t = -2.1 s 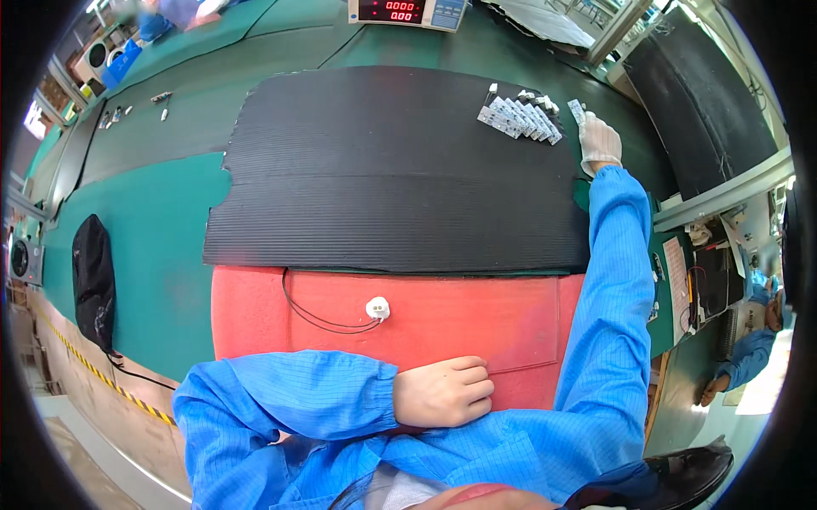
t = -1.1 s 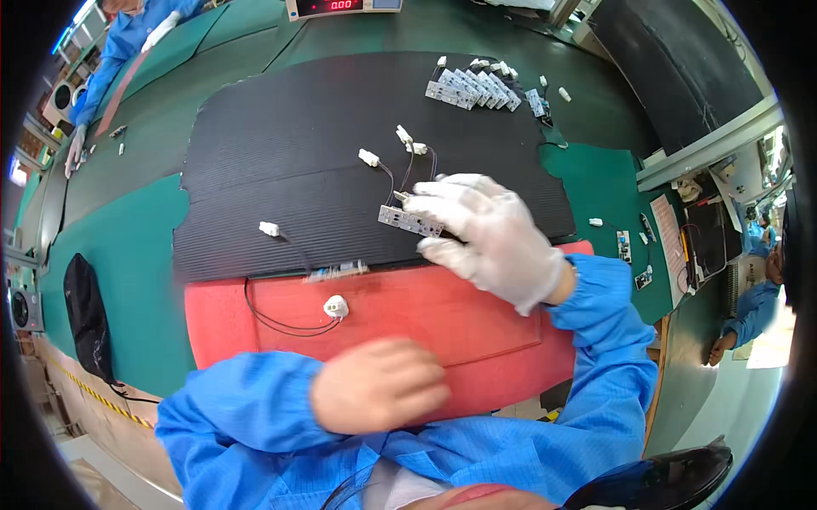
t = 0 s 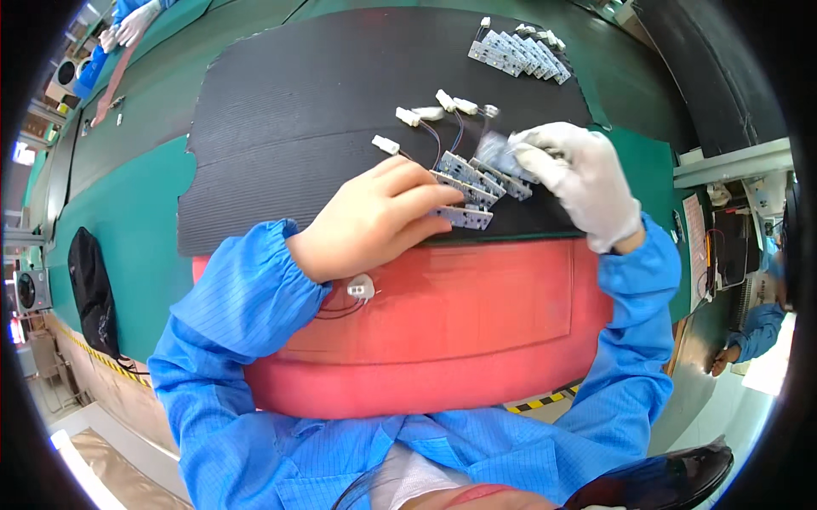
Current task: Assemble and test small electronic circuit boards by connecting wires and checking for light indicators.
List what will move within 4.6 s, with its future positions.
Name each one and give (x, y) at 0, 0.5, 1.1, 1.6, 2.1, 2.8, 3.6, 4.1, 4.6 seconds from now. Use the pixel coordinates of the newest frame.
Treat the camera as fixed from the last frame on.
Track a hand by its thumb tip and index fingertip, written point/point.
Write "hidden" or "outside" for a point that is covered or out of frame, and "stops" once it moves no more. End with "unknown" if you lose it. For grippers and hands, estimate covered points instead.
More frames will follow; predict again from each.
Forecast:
wired LED circuit board: (462, 217) (446, 232) (473, 237) (464, 287) (450, 264) (454, 246) hidden hidden hidden
wired LED circuit board: (506, 156) (503, 162) (502, 162) (502, 162) (502, 162) (502, 162) (521, 154) (460, 227) (418, 195)
left hand: (433, 220)/(452, 198) (370, 199)/(386, 181) (378, 287)/(372, 269) (368, 298)/(356, 284) (362, 298)/(356, 286) (367, 297)/(363, 276) (316, 200)/(313, 160) (384, 260)/(382, 244) (351, 221)/(356, 210)
right hand: (535, 152)/(529, 141) (474, 239)/(471, 216) (497, 256)/(478, 222) (481, 312)/(483, 268) (487, 236)/(472, 243) (501, 233)/(488, 224) (545, 164)/(544, 140) (542, 220)/(553, 159) (518, 287)/(555, 159)

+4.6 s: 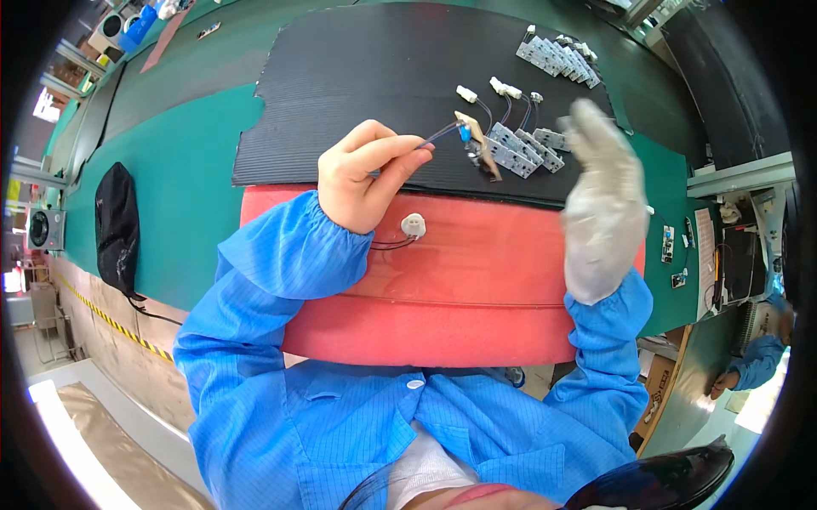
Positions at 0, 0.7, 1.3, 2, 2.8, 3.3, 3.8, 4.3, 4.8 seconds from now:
wired LED circuit board: (479, 145) (518, 181) (511, 217) (497, 206) hidden hidden hidden hidden hidden
wired LED circuit board: (551, 139) (551, 139) (551, 139) (551, 139) (580, 121) (523, 208) (512, 206) (500, 210) (505, 206)
left hand: (420, 158)/(428, 147) (433, 211)/(436, 192) (424, 235)/(416, 215) (409, 230)/(412, 212) (344, 89)/(345, 73) (422, 214)/(426, 200) (415, 224)/(420, 207) (411, 223)/(418, 207) (416, 211)/(421, 197)
right hand: (562, 205)/(588, 121) (536, 212)/(513, 180) (538, 216)/(536, 192) (532, 188)/(520, 190) (600, 138)/(596, 116) (545, 236)/(538, 199) (557, 198)/(538, 179) (537, 195)/(518, 191) (555, 199)/(556, 165)

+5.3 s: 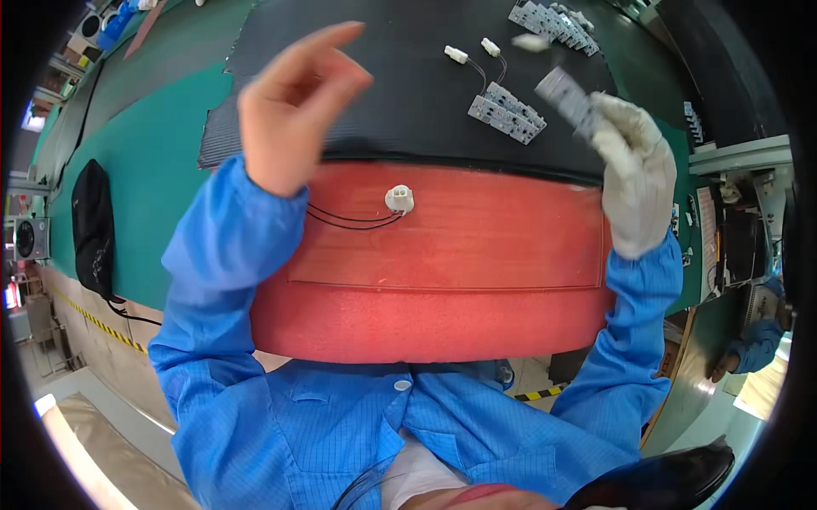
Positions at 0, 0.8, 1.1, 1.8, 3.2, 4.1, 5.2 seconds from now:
wired LED circuit board: (503, 120) (503, 120) (503, 120) (503, 120) (507, 156) (528, 173) (498, 156)
wired LED circuit board: (516, 105) (516, 105) (516, 105) (516, 105) (520, 145) (559, 219) (566, 235)
wired LED circuit board: (567, 101) (513, 185) (508, 180) (497, 162) hidden hidden hidden
left hand: (360, 73)/(356, 33) (394, 178)/(405, 166) (406, 206)/(403, 187) (399, 190)/(398, 177) (385, 130)/(416, 133) (412, 188)/(413, 167) (395, 199)/(400, 183)
right hand: (603, 129)/(595, 99) (534, 214)/(539, 161) (556, 183)/(540, 168) (540, 158)/(522, 156) (554, 139)/(512, 121) (566, 155)/(520, 123) (544, 142)/(528, 195)

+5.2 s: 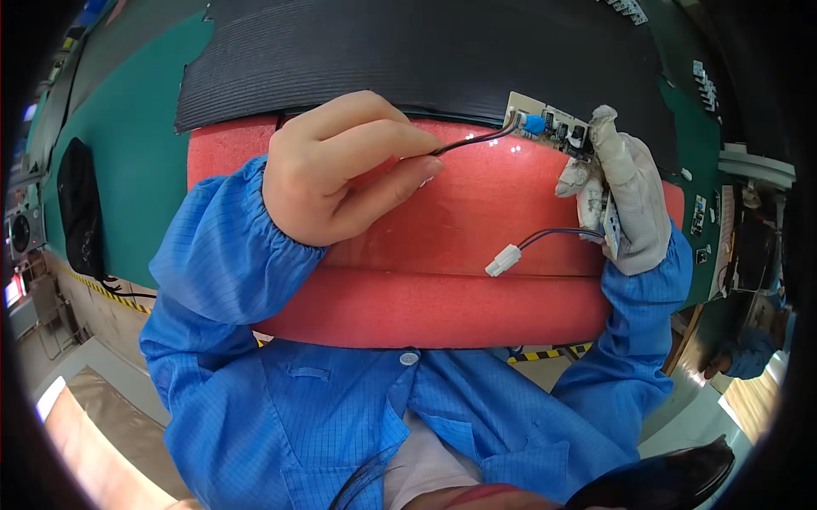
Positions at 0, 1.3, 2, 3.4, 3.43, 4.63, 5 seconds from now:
wired LED circuit board: (613, 229) (570, 106) (544, 170) (493, 127) (466, 118) hidden hidden
stack of wired LED circuit boards: (705, 85) (705, 85) (705, 85) (705, 85) (705, 85) (659, 151) (591, 120)
wired LED circuit board: hidden hidden hidden hidden hidden (669, 101) (592, 68)
left hand: (418, 166)/(426, 147) (446, 165)/(452, 143) (430, 173)/(436, 150) (404, 166)/(397, 153) (387, 146)/(381, 145) (476, 94)/(521, 53) (459, 118)/(479, 107)
right hand: (607, 119)/(572, 172) (611, 137)/(567, 77) (580, 131)/(550, 142) (639, 134)/(611, 67) (649, 104)/(628, 53) (727, 94)/(612, 68) (672, 67)/(562, 65)

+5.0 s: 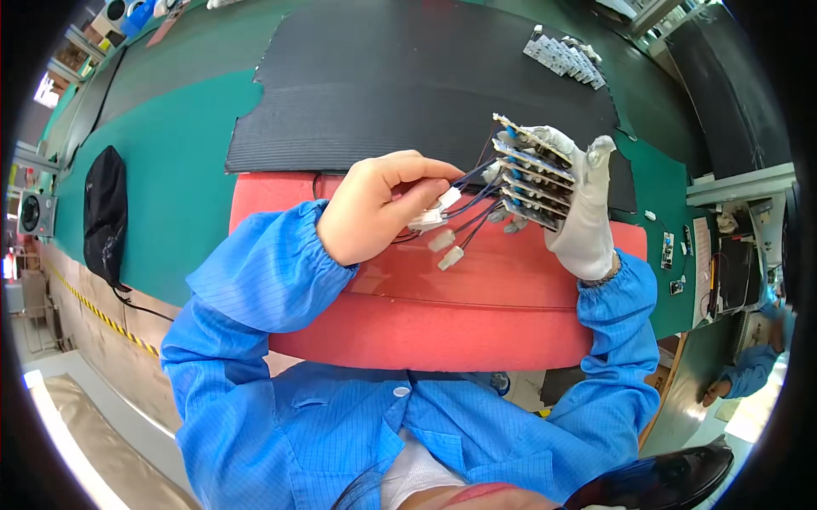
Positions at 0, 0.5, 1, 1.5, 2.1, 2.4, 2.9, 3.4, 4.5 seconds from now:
stack of wired LED circuit boards: (534, 178) (523, 251) (521, 241) (536, 262) (558, 251) (558, 250) (541, 237) (532, 250) (539, 268)
wired LED circuit board: (531, 140) (513, 210) (522, 191) (510, 226) (500, 203) (504, 202) (470, 153) hidden hidden
wired LED circuit board: hidden (512, 248) (505, 234) (520, 236) (537, 238) (537, 238) (529, 228) (481, 205) (510, 217)
left hand: (438, 185)/(454, 177) (453, 219)/(466, 204) (430, 196)/(444, 188) (411, 221)/(424, 210) (426, 223)/(433, 208) (424, 229)/(431, 212) (361, 128)/(374, 122) (408, 208)/(416, 212) (427, 239)/(425, 233)
right hand: (588, 125)/(514, 141) (558, 213)/(505, 189) (532, 226)/(514, 195) (540, 244)/(533, 204) (542, 177)/(526, 224) (546, 183)/(526, 220) (563, 182)/(519, 225) (545, 212)/(502, 221) (545, 227)/(531, 252)

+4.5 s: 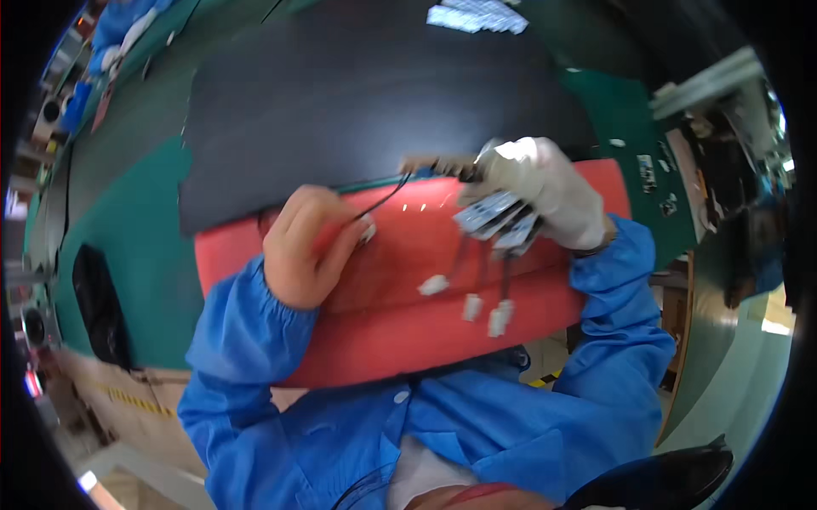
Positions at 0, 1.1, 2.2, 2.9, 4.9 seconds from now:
stack of wired LED circuit boards: (500, 219) (512, 207) (493, 203) (491, 203) (497, 225)
row of overlapping LED circuit boards: (477, 15) (477, 15) (477, 15) (479, 10) (428, 17)
left hand: (358, 222)/(350, 215) (376, 229)/(362, 210) (207, 163)/(200, 161) (199, 164)/(201, 145) unknown
right hand: (483, 163)/(481, 201) (486, 128)/(475, 175) (485, 159)/(452, 181) (477, 168)/(449, 180) (488, 205)/(454, 217)

